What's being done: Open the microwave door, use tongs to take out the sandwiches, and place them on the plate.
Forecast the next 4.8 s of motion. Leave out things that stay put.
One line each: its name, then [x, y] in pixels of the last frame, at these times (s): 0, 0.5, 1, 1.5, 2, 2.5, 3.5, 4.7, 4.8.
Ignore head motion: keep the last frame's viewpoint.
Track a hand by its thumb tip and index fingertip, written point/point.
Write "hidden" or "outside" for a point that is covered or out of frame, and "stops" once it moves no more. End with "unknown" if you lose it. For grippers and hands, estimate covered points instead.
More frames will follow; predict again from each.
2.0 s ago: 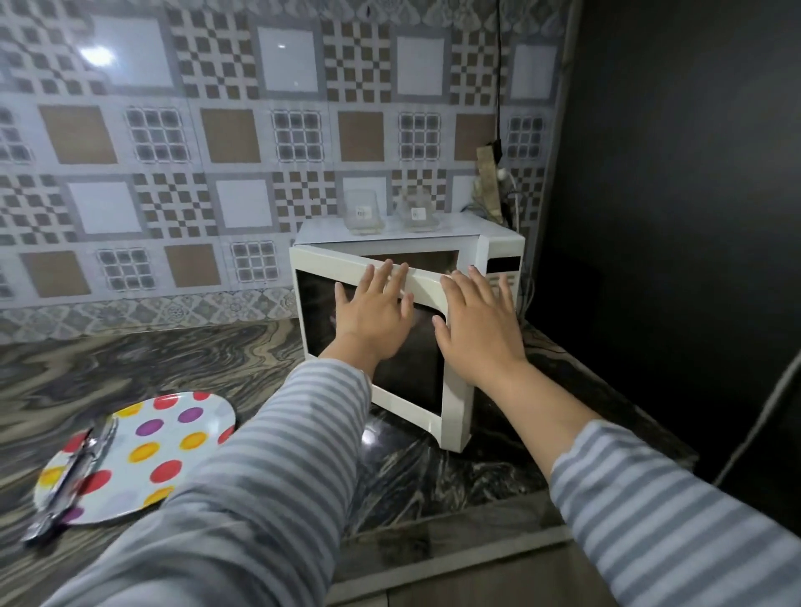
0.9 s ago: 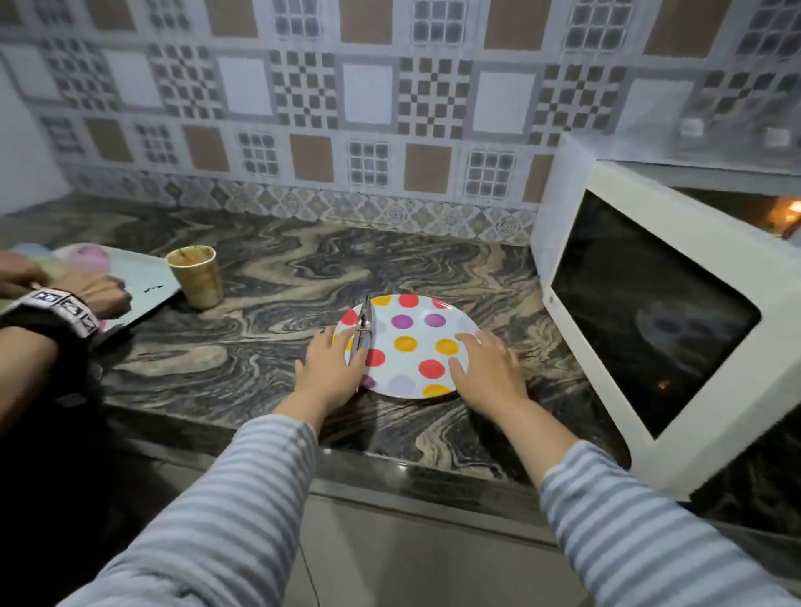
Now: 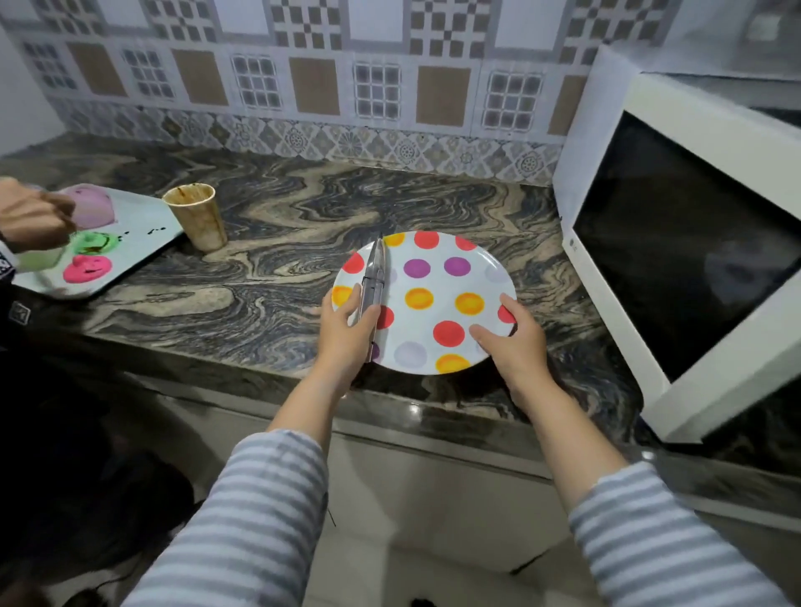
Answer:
white plate with colorful polka dots: [423, 302] [466, 450] outside outside outside outside outside stops
metal tongs: [373, 290] [396, 444] outside outside outside outside [780, 350] outside outside
left hand: [376, 303]/[358, 287] [404, 464]/[371, 434] outside outside outside outside/[750, 344] [778, 334]/[735, 313] [773, 334]/[776, 319] [775, 334]/[776, 318]
right hand: [471, 325]/[500, 296] [533, 488]/[565, 420] outside outside outside outside outside outside outside

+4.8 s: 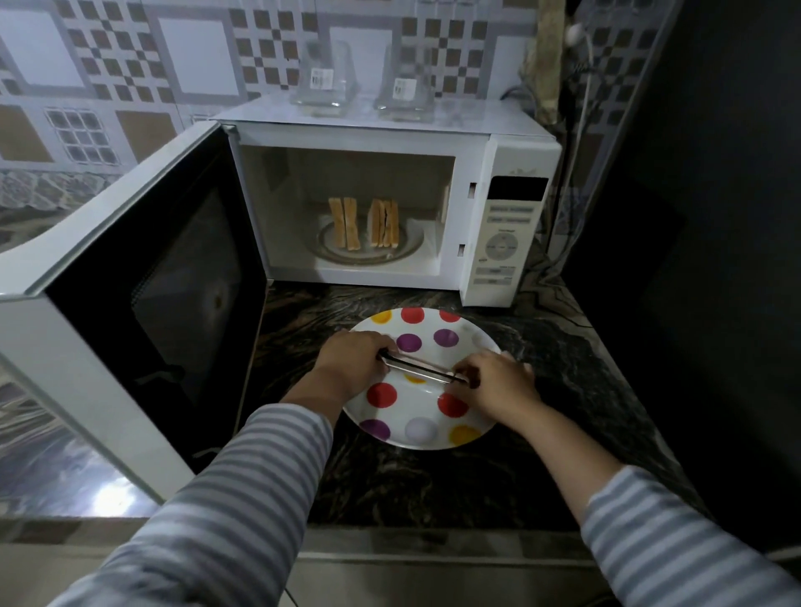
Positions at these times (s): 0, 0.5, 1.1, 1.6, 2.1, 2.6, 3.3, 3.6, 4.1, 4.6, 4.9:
metal tongs: [411, 365] [405, 365] [397, 285] [336, 240] [353, 239] [418, 343] [418, 397] [423, 341] [397, 236] [380, 235] [384, 241]
triangular sandwich: [344, 223] [344, 223] [344, 223] [344, 223] [349, 221] [399, 310] [396, 365] stops
left hand: [386, 360]/[399, 343] [384, 364]/[398, 344] [351, 372]/[342, 337] stops
right hand: [444, 378]/[451, 367] [417, 372]/[415, 359] [399, 310]/[426, 303] [341, 246]/[353, 254] [356, 253]/[369, 263] [423, 367]/[435, 358] [427, 434]/[446, 397] [428, 380]/[446, 357] [390, 249]/[409, 265] [400, 246]/[404, 249] [385, 253]/[401, 265]

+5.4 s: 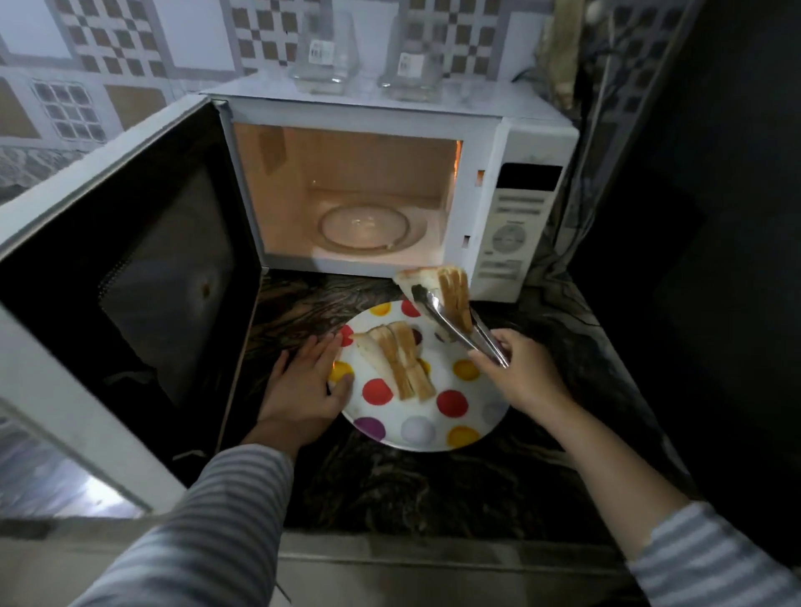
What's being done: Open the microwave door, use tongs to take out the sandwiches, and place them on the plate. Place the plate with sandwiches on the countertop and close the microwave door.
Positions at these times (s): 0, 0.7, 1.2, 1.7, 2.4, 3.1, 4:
metal tongs: [463, 325] [472, 368] [526, 414] [466, 440] [425, 402] [382, 389] [374, 390]
triangular sandwich: [441, 295] [446, 336] [457, 349] stops
left hand: [349, 374]/[339, 330] [349, 370]/[337, 329] [468, 435]/[451, 343] [473, 475]/[472, 426] [402, 425]/[409, 399] [353, 398]/[320, 345] [333, 368]/[321, 329]
right hand: [468, 353]/[476, 340] [479, 399]/[496, 375] [557, 480]/[560, 430] [501, 489]/[496, 449] [466, 432]/[458, 404] [398, 416]/[404, 412] [491, 368]/[503, 345]

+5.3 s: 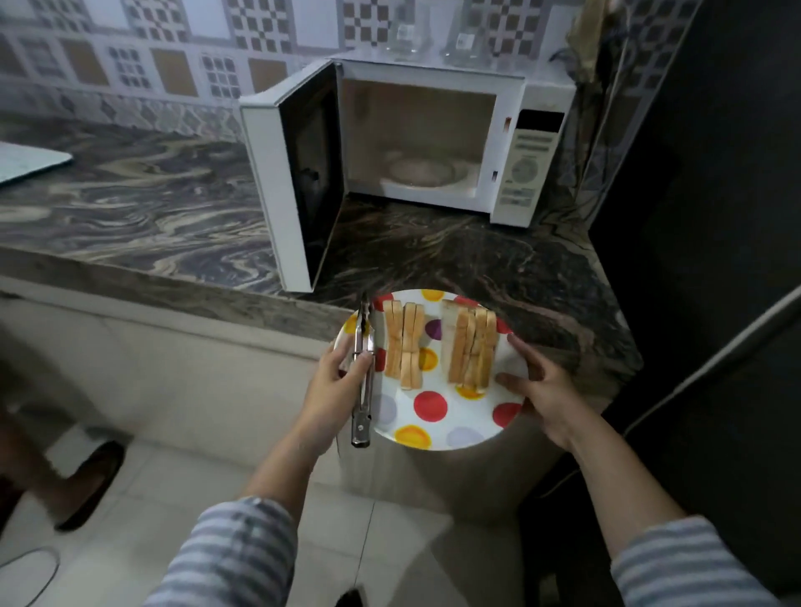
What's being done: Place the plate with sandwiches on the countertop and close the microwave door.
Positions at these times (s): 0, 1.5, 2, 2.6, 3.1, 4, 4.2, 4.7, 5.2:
white microwave door with dark window: [307, 169] [307, 169] [307, 169] [307, 169] [307, 169] [307, 169] [307, 169] [290, 159] [343, 150]
white plate with colorful polka dots: [432, 369] [146, 308] [218, 234] [249, 240] [246, 228] stops
metal tongs: [363, 370] outside [99, 198] [154, 195] stops
left hand: [367, 349]/[368, 323] [18, 290]/[7, 271] [126, 198]/[129, 185] [174, 196]/[175, 190] [175, 202]/[177, 197] [175, 183]/[172, 160] [200, 181]/[202, 149] [274, 221]/[283, 176] [389, 239]/[385, 188]
right hand: [489, 372]/[502, 335] [164, 307]/[191, 266] [228, 227]/[252, 203] [255, 223]/[278, 207] [260, 225]/[279, 213] [205, 182]/[229, 155] [190, 147]/[194, 98] [254, 153]/[254, 97] [390, 161]/[369, 108]

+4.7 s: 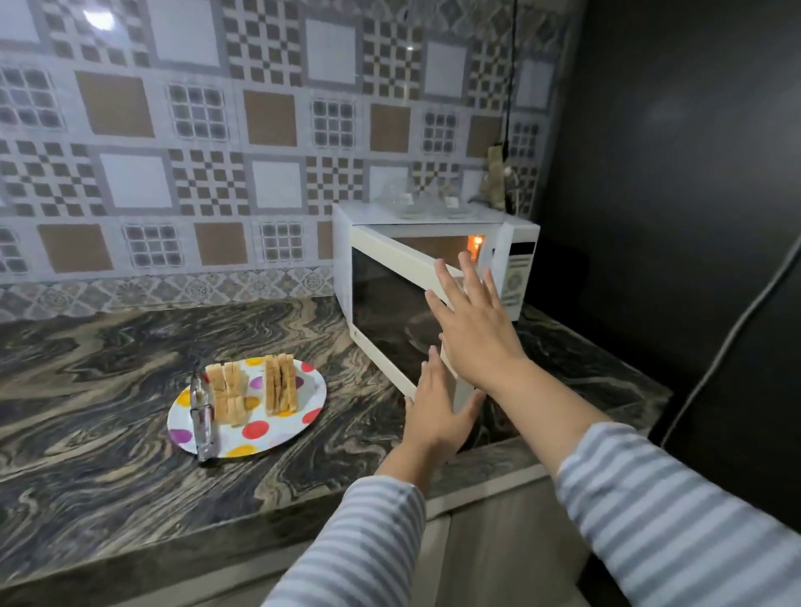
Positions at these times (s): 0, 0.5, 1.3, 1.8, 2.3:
white microwave door with dark window: [407, 323] [433, 302] [435, 276] [438, 272] [450, 270]
left hand: [487, 385]/[440, 341] [541, 366]/[498, 325] [526, 313]/[501, 283] [504, 307]/[490, 265] [503, 300]/[488, 256]
right hand: [438, 330]/[426, 282] [515, 305]/[489, 270] [512, 269]/[497, 242] [506, 270]/[507, 230] [501, 270]/[509, 231]

